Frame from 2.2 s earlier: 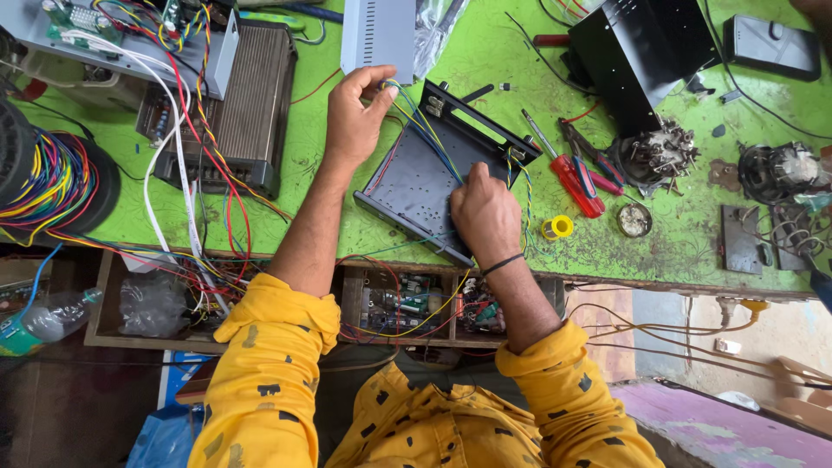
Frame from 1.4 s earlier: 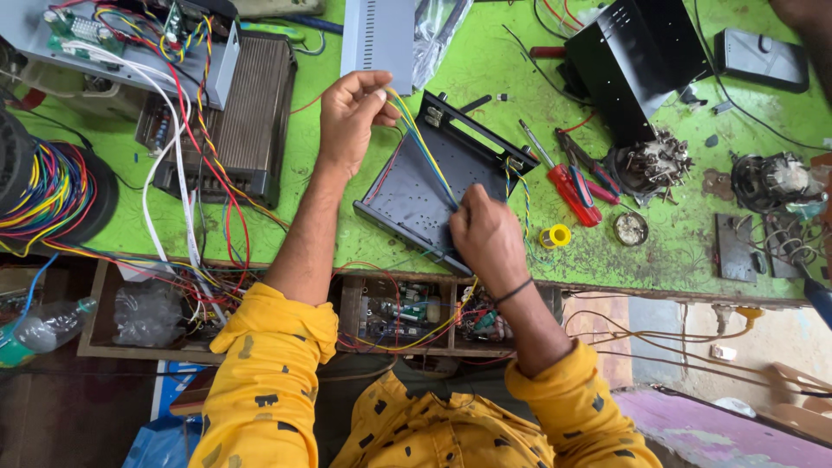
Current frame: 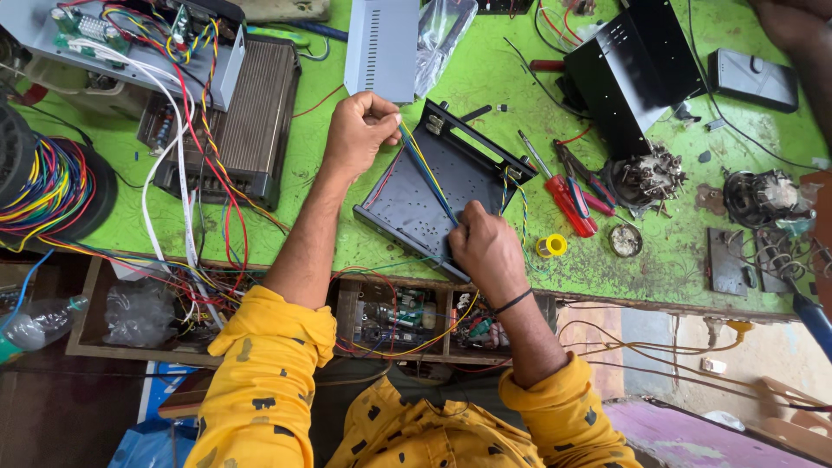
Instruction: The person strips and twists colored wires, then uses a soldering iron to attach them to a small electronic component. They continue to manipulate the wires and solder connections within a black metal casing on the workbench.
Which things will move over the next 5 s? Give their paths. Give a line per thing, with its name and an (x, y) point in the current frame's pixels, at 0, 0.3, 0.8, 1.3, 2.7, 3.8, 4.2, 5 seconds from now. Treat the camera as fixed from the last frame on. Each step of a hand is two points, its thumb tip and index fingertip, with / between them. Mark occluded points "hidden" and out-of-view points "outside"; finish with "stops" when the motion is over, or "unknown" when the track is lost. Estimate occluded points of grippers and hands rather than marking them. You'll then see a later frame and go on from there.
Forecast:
bundle of yellow, green and blue wires: (426, 172) (426, 171) (421, 163) (418, 158) (403, 139) (426, 154) (430, 156) (451, 225)
left hand: (398, 117)/(396, 114) (398, 116)/(395, 113) (388, 106)/(385, 106) (385, 104)/(382, 104) (386, 105)/(383, 103) (394, 103)/(393, 88) (389, 107)/(390, 97) (397, 208)/(406, 199)
right hand: (459, 224)/(467, 223) (460, 225)/(468, 225) (451, 217)/(459, 211) (453, 212)/(463, 215) (454, 213)/(465, 214) (459, 217)/(467, 216) (473, 221)/(477, 220) (499, 263)/(497, 260)

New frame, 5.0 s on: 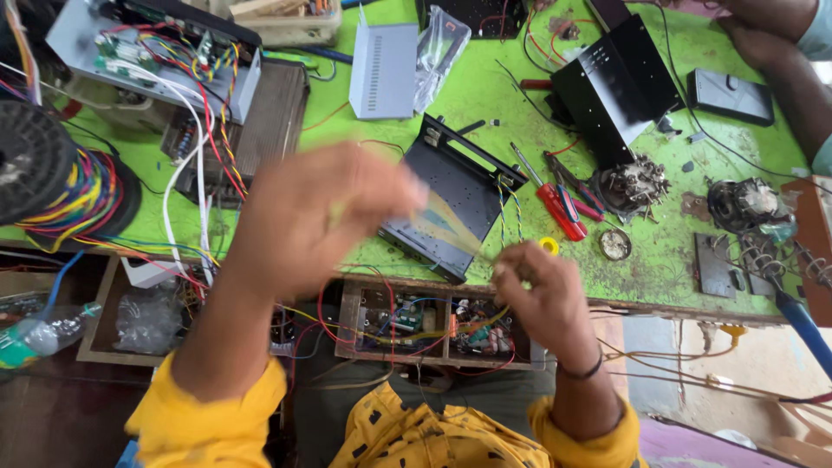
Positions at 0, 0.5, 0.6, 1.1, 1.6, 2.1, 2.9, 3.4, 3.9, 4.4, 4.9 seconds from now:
bundle of yellow, green and blue wires: (449, 227) (421, 229) (420, 218) (317, 215) (383, 317) (341, 324) (338, 332) (392, 297) (393, 266) (421, 252) (399, 293)
left hand: (397, 206)/(406, 196) (358, 232)/(354, 214) (355, 221)/(348, 202) (244, 231)/(225, 211) (315, 321)/(287, 296) (418, 349)/(423, 349) (414, 340)/(416, 336) (385, 383)/(367, 327) (419, 296)/(399, 231) (353, 318)/(355, 325) (302, 332)/(288, 302)
right hand: (496, 268)/(494, 265) (494, 245)/(495, 244) (503, 228)/(504, 227) (418, 225)/(419, 221) (468, 356)/(465, 358) (432, 343)/(431, 342) (434, 345)/(431, 343) (468, 292)/(468, 281) (430, 253)/(426, 252) (510, 201)/(496, 194) (518, 279)/(514, 280)

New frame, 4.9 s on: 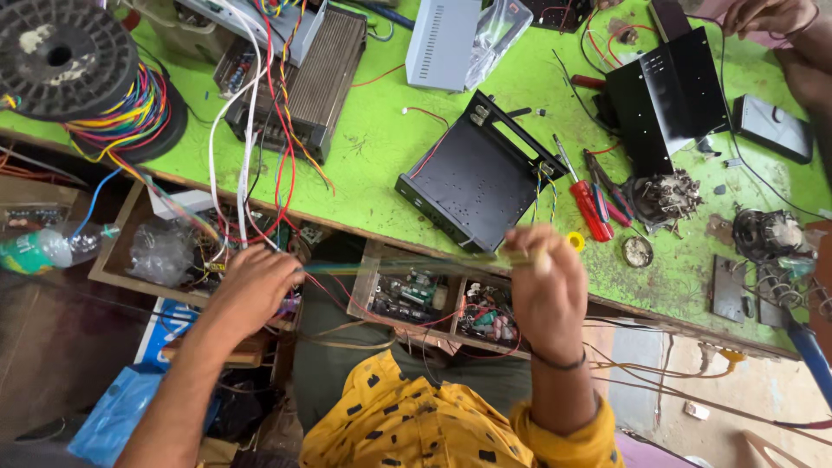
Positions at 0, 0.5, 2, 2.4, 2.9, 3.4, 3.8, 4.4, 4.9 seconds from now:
bundle of yellow, green and blue wires: (416, 265) (417, 340) (421, 333) (428, 329) stops
left hand: (310, 289)/(301, 258) (509, 151)/(495, 165) (484, 269)/(473, 223) (440, 296)/(429, 257) (433, 306)/(424, 265) (463, 343)/(453, 304) (462, 333)/(451, 305) (462, 337)/(449, 312) (462, 337)/(449, 314)
right hand: (539, 268)/(535, 269) (466, 351)/(466, 350) (455, 335)/(456, 335) (458, 331)/(461, 331) (464, 328)/(465, 328) (457, 323)/(459, 319) (458, 325)/(458, 321) stops

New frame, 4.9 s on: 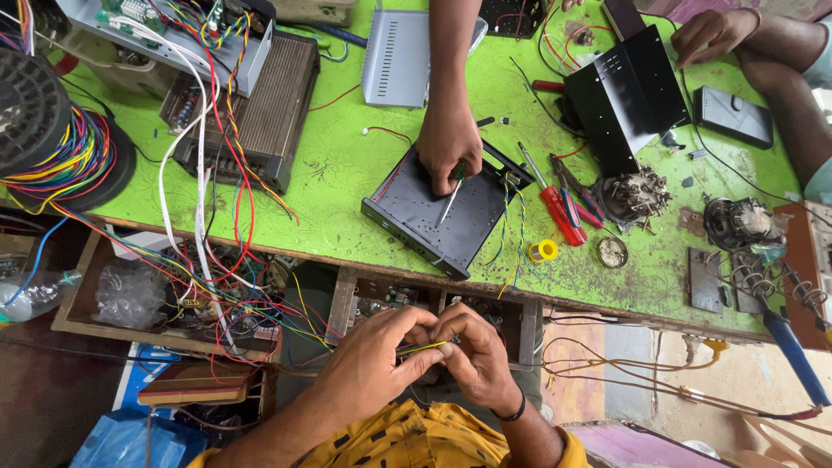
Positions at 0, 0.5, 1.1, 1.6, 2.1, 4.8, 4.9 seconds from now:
bundle of yellow, green and blue wires: (417, 347) (417, 349) (412, 333) (412, 338) (414, 269) (252, 91) (282, 150)
left hand: (445, 356)/(430, 332) (444, 358)/(430, 332) (433, 347)/(424, 311) (429, 343)/(415, 329) (415, 282)/(399, 263) (198, 232)/(201, 237) (178, 243)/(184, 247)
right hand: (442, 345)/(443, 342) (441, 347)/(443, 343) (441, 330)/(444, 326) (431, 335)/(436, 330) (430, 272)/(433, 271) unknown

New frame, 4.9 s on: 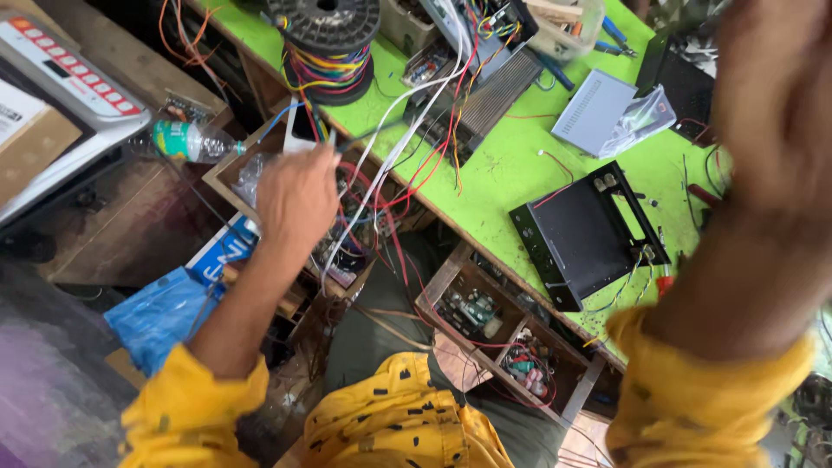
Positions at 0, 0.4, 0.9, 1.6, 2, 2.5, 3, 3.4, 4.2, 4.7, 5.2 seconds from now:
bundle of yellow, green and blue wires: (463, 134) (439, 308) (404, 263) (377, 221) (366, 222) (301, 315) (313, 311) (340, 311) (349, 308) stops
blue-handled wire cutter: (686, 294) (686, 294) (686, 294) (686, 294) (686, 294) (686, 294) (686, 294) (692, 282) (503, 261) (339, 244) (324, 241)
left hand: (343, 163)/(341, 169) (346, 220)/(353, 209) (369, 200)/(375, 187) (371, 230)/(383, 224) (360, 233)/(373, 229) (253, 236)/(261, 241) (268, 228)/(276, 231) (300, 215)/(309, 219) (306, 210)/(315, 215) (318, 206)/(326, 209) (321, 213)/(331, 221)

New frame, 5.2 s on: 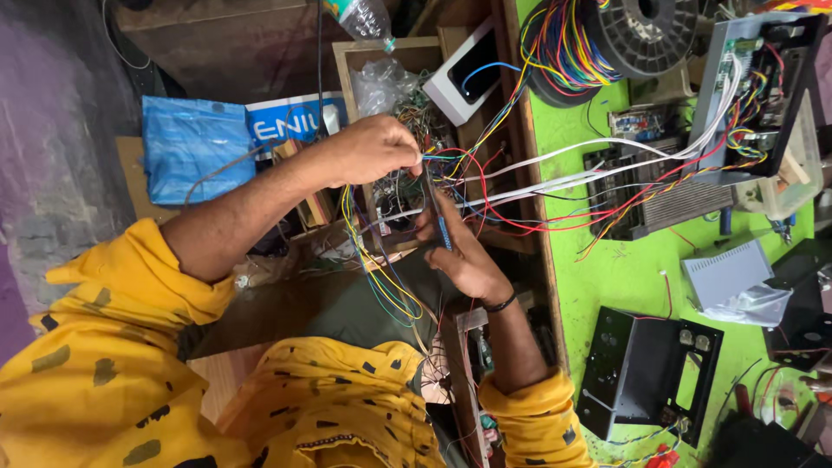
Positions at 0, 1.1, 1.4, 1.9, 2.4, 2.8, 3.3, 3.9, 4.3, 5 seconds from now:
bundle of yellow, green and blue wires: (373, 266) (377, 268) (377, 266) (372, 265) (367, 263) (359, 263) (357, 264) (346, 260) (339, 256) (442, 368)
blue-handled wire cutter: (438, 214) (439, 209) (439, 209) (436, 207) (430, 205) (427, 220) (418, 228) (405, 229) (407, 254) (674, 465)
left hand: (415, 162)/(415, 174) (416, 165)/(412, 180) (413, 165)/(410, 179) (408, 163)/(407, 178) (399, 170)/(395, 183) (390, 175)/(388, 191) (376, 190)/(379, 198) (361, 192)/(364, 196) (338, 208)/(340, 216) (514, 344)/(494, 359)
right hand: (436, 261)/(432, 192) (436, 256)/(420, 178) (434, 257)/(423, 176) (431, 257)/(421, 175) (425, 249)/(413, 179) (415, 260)/(402, 184) (407, 236)/(393, 226) (386, 238)/(374, 229) (384, 251)/(371, 244) (601, 414)/(639, 432)

